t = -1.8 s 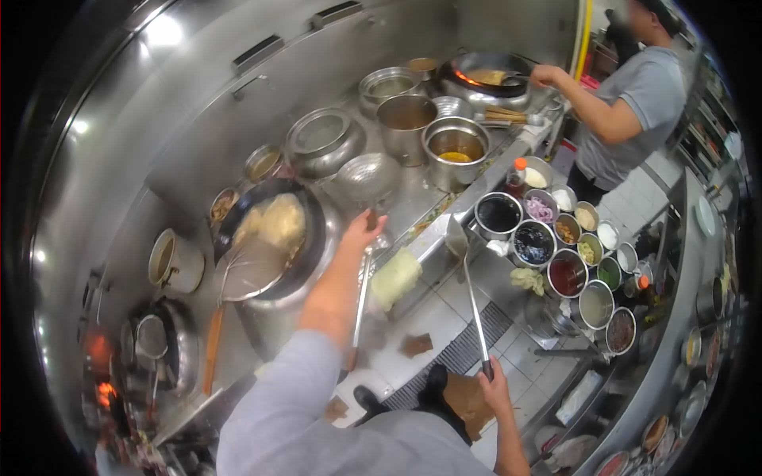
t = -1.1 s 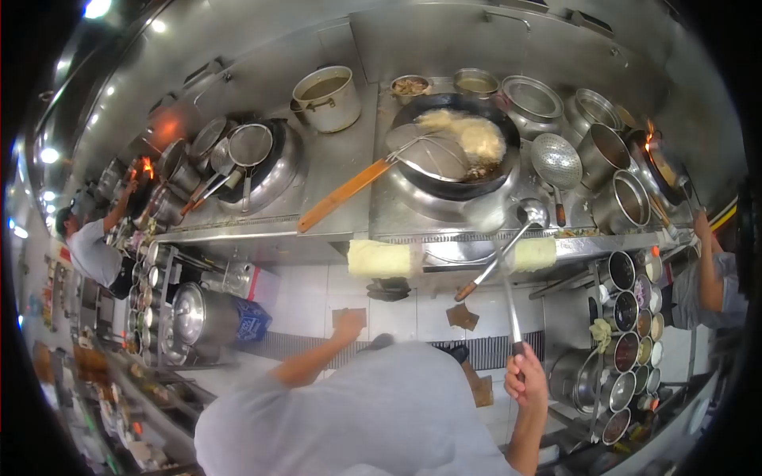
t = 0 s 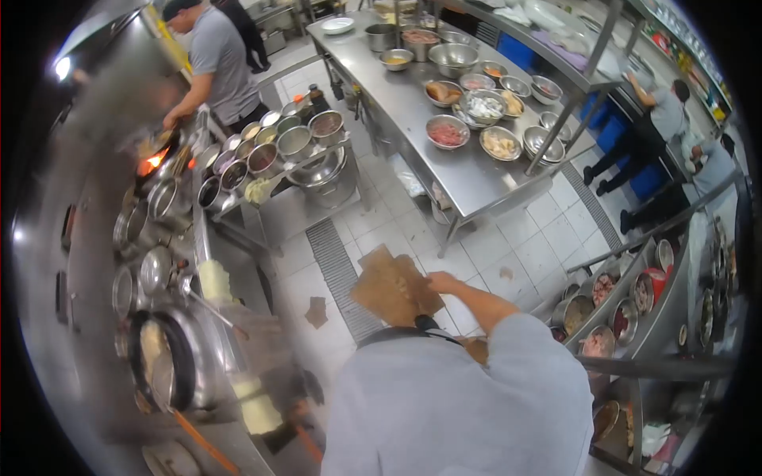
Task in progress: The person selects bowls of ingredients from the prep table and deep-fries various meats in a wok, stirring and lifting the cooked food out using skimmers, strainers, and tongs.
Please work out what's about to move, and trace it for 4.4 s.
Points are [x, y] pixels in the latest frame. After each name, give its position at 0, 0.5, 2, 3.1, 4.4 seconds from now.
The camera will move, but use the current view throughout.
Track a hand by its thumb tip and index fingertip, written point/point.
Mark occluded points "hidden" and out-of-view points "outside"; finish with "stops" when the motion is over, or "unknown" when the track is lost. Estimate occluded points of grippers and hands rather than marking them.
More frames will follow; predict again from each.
steel bowl of red meat: [448, 132] [448, 132] [448, 132] [452, 140] [472, 174]
steel bowl of orange and tan slabs: [443, 93] [443, 93] [443, 93] [426, 113] [442, 139]
stacked bowls of white floured pieces: [482, 108] [482, 108] [482, 108] [482, 108] [438, 96]
left hand: [345, 401]/[338, 399] [350, 330]/[344, 323] [422, 105]/[422, 96] [412, 118]/[409, 118] [415, 94]/[412, 96]
right hand: [426, 283]/[423, 279] [491, 198]/[502, 182] [471, 167]/[476, 157] [463, 151]/[470, 153] [460, 94]/[464, 96]

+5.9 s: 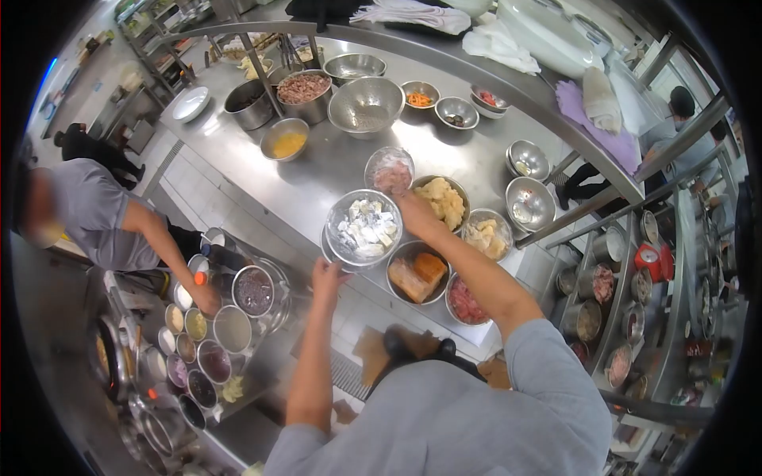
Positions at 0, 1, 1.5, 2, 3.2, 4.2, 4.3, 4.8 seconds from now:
left hand: [338, 260]/[338, 257] [336, 260]/[333, 261] [341, 275]/[335, 272] [375, 426]/[370, 422] outside outside outside outside
right hand: [400, 202]/[398, 198] [511, 223]/[510, 212] [520, 266]/[522, 254] [494, 285]/[490, 284] outside [367, 475]/outside outside [379, 429]/[371, 426]

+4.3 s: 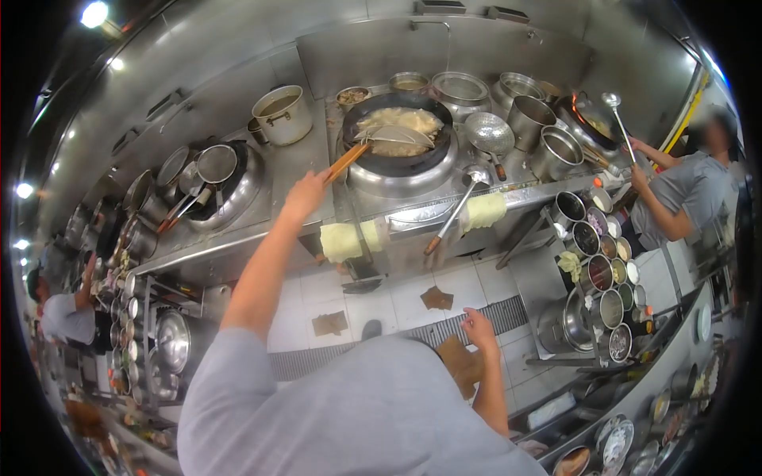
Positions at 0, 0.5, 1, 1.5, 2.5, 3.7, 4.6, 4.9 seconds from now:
long metal wok spatula: [356, 231] [356, 231] [356, 231] [357, 229] [462, 165] [384, 114] [388, 110] [391, 114]
large wire skimmer with wooden handle: [363, 145] [379, 158] [375, 153] [350, 150] [346, 146] stops
left hand: [319, 187]/[328, 167] [357, 222]/[351, 204] [334, 216]/[341, 215] [282, 198]/[289, 195] [277, 196]/[282, 195] [285, 203]/[291, 202] [286, 201]/[291, 196] [281, 199]/[285, 193]
right hand: [464, 322]/[467, 308] [455, 348]/[460, 342] [453, 318]/[458, 314] [367, 239]/[363, 244] [462, 232]/[466, 225] [389, 141]/[399, 133] [396, 131]/[403, 122] [402, 132]/[407, 122]

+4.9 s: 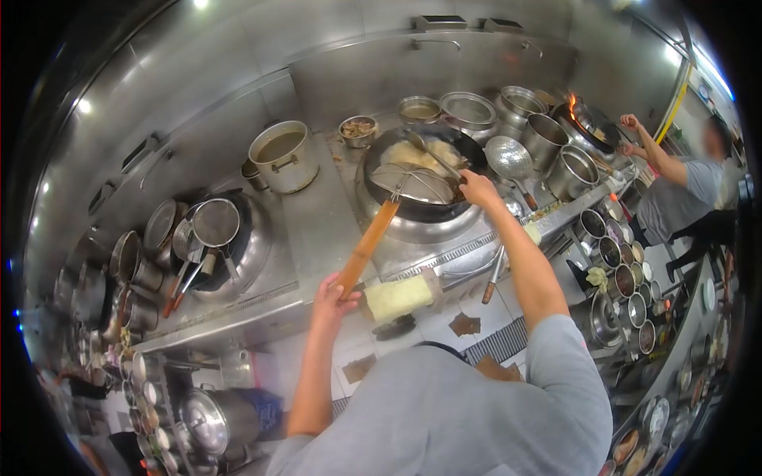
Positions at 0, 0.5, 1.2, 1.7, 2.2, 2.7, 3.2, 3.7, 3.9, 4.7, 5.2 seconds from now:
long metal wok spatula: [441, 161] [452, 171] [469, 203] [431, 162] [442, 155] [456, 168] [470, 198] [441, 172] [424, 163] [432, 155] [424, 169]
large wire skimmer with wooden handle: [393, 201] [388, 199] [381, 196] [380, 200] [381, 200] [385, 196] [378, 191] [380, 202] stops
left hand: [340, 284]/[339, 272] [330, 279]/[329, 267] [319, 270]/[316, 258] [329, 277]/[326, 266] [331, 279]/[330, 267] [331, 273]/[328, 261] [313, 262]/[309, 248] [327, 275]/[325, 264] stops
right hand: [462, 184]/[462, 171] [477, 201]/[476, 183] [492, 220]/[492, 215] [462, 207]/[466, 186] [462, 196]/[468, 180] [472, 196]/[477, 186] [490, 213]/[489, 209] [466, 192]/[465, 183] [458, 193]/[458, 177] [474, 188]/[468, 167] [447, 194]/[449, 179]

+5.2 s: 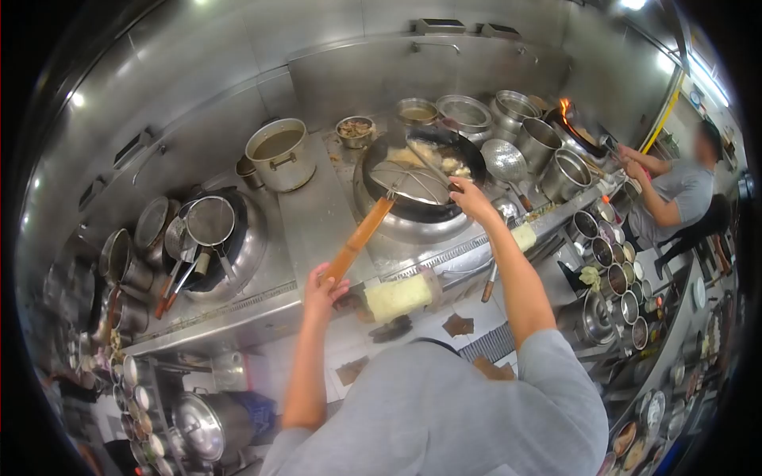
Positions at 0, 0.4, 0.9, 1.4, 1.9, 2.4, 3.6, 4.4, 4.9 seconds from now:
long metal wok spatula: [433, 168] [445, 163] [479, 178] [500, 190] [461, 192] [437, 171] [487, 207] [479, 268] [383, 275]
left hand: [331, 274]/[328, 262] [338, 278]/[335, 265] [332, 271]/[328, 258] [333, 269]/[327, 255] [328, 268]/[324, 254] [328, 272]/[326, 260] [316, 268]/[321, 261] [306, 310]/[310, 306] [369, 334]/[369, 324]
right hand: [453, 193]/[453, 179] [465, 196]/[467, 179] [512, 215]/[511, 197] [513, 234]/[518, 217] [470, 207]/[471, 200] [458, 204]/[460, 190] [515, 251]/[517, 233] [505, 307]/[504, 294] [425, 320]/[427, 299]

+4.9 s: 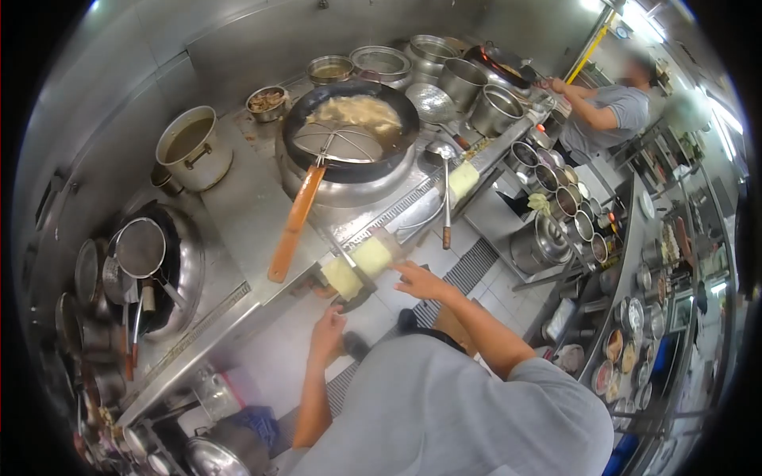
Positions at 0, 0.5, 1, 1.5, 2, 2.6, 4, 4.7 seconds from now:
large wire skimmer with wooden handle: [318, 168] [318, 168] [318, 168] [318, 168] [318, 168] [318, 168] [311, 150] [329, 166]
round fine-mesh strainer: [141, 248] [141, 248] [141, 248] [130, 234] [175, 92] [468, 76] [405, 104] [375, 92]
left hand: [345, 317]/[341, 306] [339, 346]/[333, 336] [186, 314]/[193, 310] [176, 299]/[180, 290] [267, 235]/[268, 227] [454, 201]/[449, 190] [237, 234]/[232, 223] [297, 266]/[290, 256]
right hand: [398, 285]/[394, 263] [471, 361]/[470, 359] [461, 292]/[460, 288] [446, 228]/[452, 223] [454, 209]/[455, 198] [480, 143]/[478, 136] [418, 146]/[414, 144] [413, 128]/[415, 128]

